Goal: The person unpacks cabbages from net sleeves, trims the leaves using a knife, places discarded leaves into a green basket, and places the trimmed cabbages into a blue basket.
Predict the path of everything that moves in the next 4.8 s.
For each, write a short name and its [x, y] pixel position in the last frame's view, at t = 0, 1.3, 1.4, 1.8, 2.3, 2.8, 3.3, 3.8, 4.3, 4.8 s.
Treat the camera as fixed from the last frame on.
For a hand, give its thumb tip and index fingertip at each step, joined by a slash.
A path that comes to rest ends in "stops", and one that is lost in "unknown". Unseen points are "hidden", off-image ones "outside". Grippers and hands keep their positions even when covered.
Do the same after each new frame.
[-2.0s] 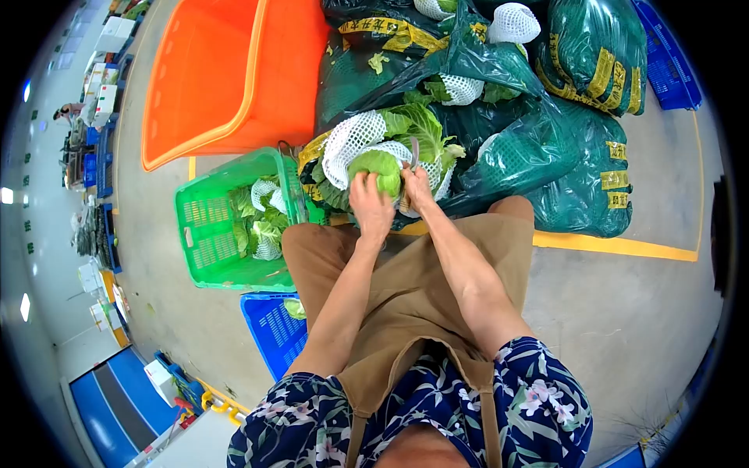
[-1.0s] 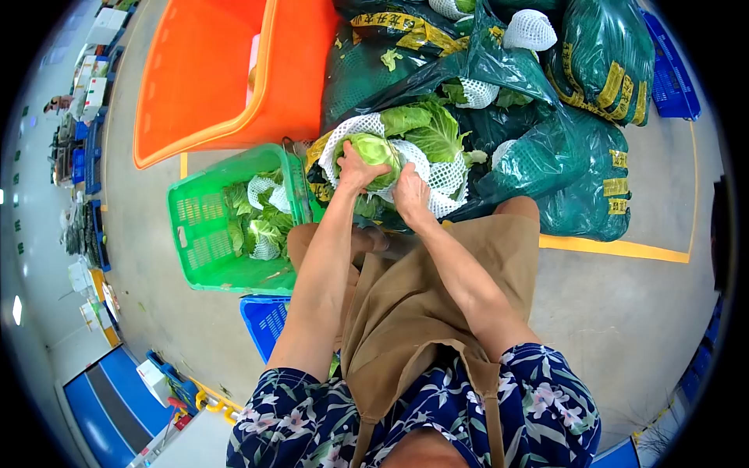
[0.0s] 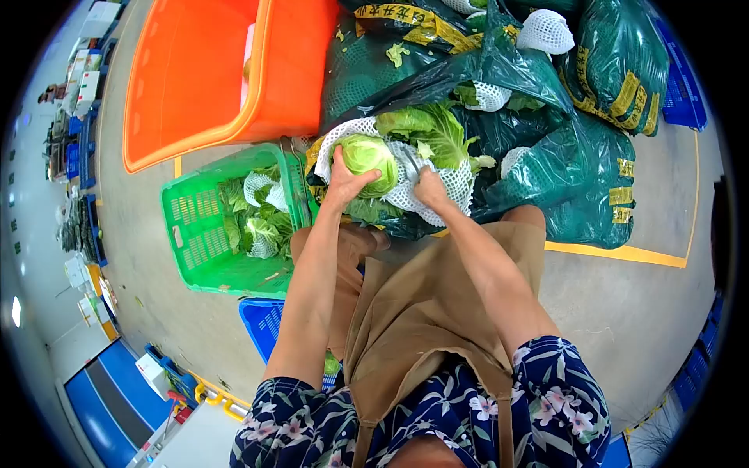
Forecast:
curved knife: [413, 163] [420, 161] [403, 176] [463, 135] [502, 143] [549, 165] [588, 188] [581, 181] [505, 156] [463, 148]
green cabbage: [366, 165] [373, 185] [375, 193] [345, 225] [288, 333] [299, 320] stops
green cabbage: hidden hidden hidden hidden hidden hidden [542, 189] [525, 175] [453, 176] [441, 181]
white foam net sleeve: hidden hidden hidden hidden hidden hidden [542, 189] [526, 176] [453, 179] [441, 185]
dark green plastic sack: [544, 167] [544, 167] [544, 167] [544, 167] [544, 167] [549, 167] [559, 196] [557, 185] [530, 171] [530, 171]
loose outer cabbage leaf: hidden hidden hidden [438, 177] [466, 154] [466, 154] [466, 154] [466, 154] hidden hidden
left hand: [376, 173]/[339, 147] [357, 204]/[350, 187] [368, 216]/[349, 190] [318, 272]/[311, 224] [279, 358]/[282, 340] [285, 321]/[275, 317] [534, 156]/[532, 144] [533, 170]/[514, 135] [454, 196]/[419, 158] [426, 206]/[413, 170]
right hand: [419, 180]/[425, 175] [398, 190]/[416, 178] [384, 220]/[402, 205] [432, 183]/[448, 186] [492, 168]/[504, 167] [528, 160]/[557, 168] [569, 204]/[569, 208] [554, 192]/[558, 190] [478, 185]/[491, 169] [454, 177]/[471, 154]

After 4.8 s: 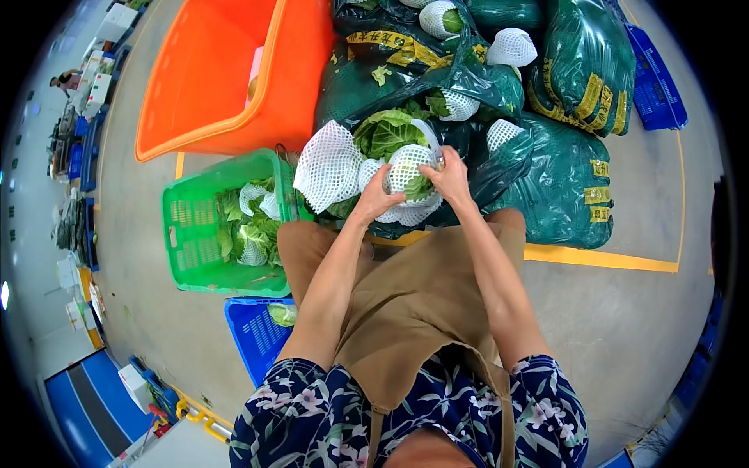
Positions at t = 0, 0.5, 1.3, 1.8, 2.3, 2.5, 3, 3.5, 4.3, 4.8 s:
curved knife: [431, 143] [408, 155] [404, 131] [426, 137] [418, 172] [418, 174] [423, 162] [395, 180] [403, 160] [428, 167]
green cabbage: [412, 172] [393, 182] [393, 170] [396, 166] [379, 187] [383, 188] [389, 190] [381, 188] [386, 180] [382, 188]
white foam net sleeve: [410, 171] [390, 184] [414, 193] [410, 192] stops
left hand: [400, 196]/[389, 167] [399, 180]/[396, 177] [386, 198]/[366, 168] [374, 185]/[358, 156] [410, 191]/[369, 174] [409, 198]/[372, 174] [403, 209]/[373, 179] [411, 209]/[366, 185] [410, 199]/[373, 172] [403, 207]/[366, 181]
right hand: [423, 168]/[438, 149] [409, 167]/[422, 171] [405, 142]/[420, 142] [416, 145]/[427, 146] [415, 189]/[425, 185] [419, 188]/[427, 183] [423, 181]/[434, 176] [416, 192]/[418, 189] [418, 172]/[417, 167] [433, 182]/[433, 175]

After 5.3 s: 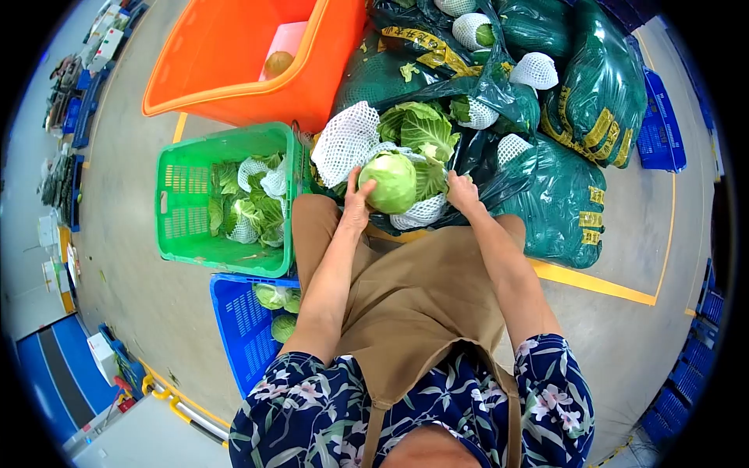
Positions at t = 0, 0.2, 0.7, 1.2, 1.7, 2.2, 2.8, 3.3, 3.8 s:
curved knife: [447, 169] [450, 170] [456, 172] [491, 145] [529, 127] [537, 132] [510, 156] [519, 144] [515, 146]
green cabbage: [389, 184] [367, 182] [238, 296] [306, 326] hidden hidden hidden hidden hidden
green cabbage: [513, 151] [513, 151] [513, 151] [513, 151] [513, 151] [513, 151] [501, 169] [501, 185] [460, 156]
white foam net sleeve: [513, 149] [513, 149] [513, 149] [513, 149] [513, 149] [513, 149] [499, 167] [499, 184] [461, 166]
dark green plastic sack: [506, 181] [506, 181] [506, 181] [506, 181] [504, 176] [514, 188] [517, 154] stops
left hand: [375, 181]/[369, 165] [335, 192]/[373, 174] [222, 322]/[233, 291] [287, 326]/[299, 323] [443, 136]/[442, 131] [491, 168]/[485, 162] [500, 150]/[485, 144] [485, 181]/[481, 177] [477, 186]/[479, 181]
right hand: [452, 186]/[453, 180] [459, 189]/[460, 182] [458, 196]/[463, 192] [476, 168]/[484, 172] [526, 147]/[529, 147] [532, 155]/[531, 153] [509, 182]/[511, 164] [516, 173]/[517, 167] [493, 157]/[485, 146]

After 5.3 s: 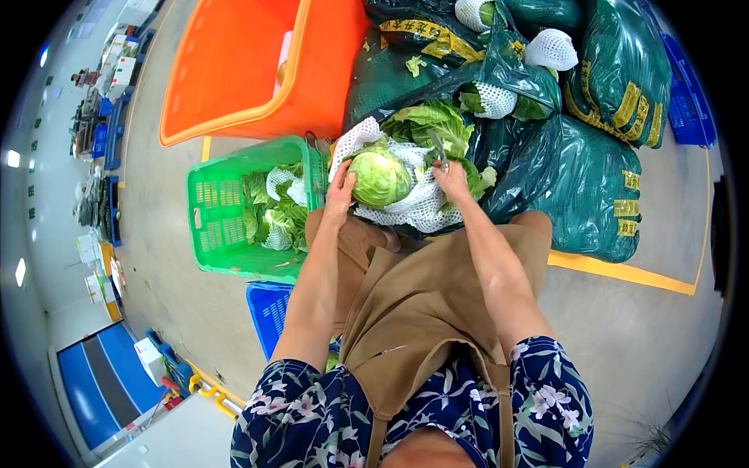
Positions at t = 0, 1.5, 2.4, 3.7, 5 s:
curved knife: [440, 151] [420, 163] [393, 127] [503, 151] [522, 122]
green cabbage: [379, 177] [388, 173] [348, 178] [324, 341] hidden
left hand: [355, 173]/[355, 166] [401, 193]/[372, 153] [309, 183]/[347, 163] [311, 346]/[323, 338] [460, 108]/[460, 96]
right hand: [437, 170]/[439, 163] [423, 185]/[425, 180] [377, 163]/[388, 146] [487, 176]/[495, 176] [493, 141]/[511, 122]

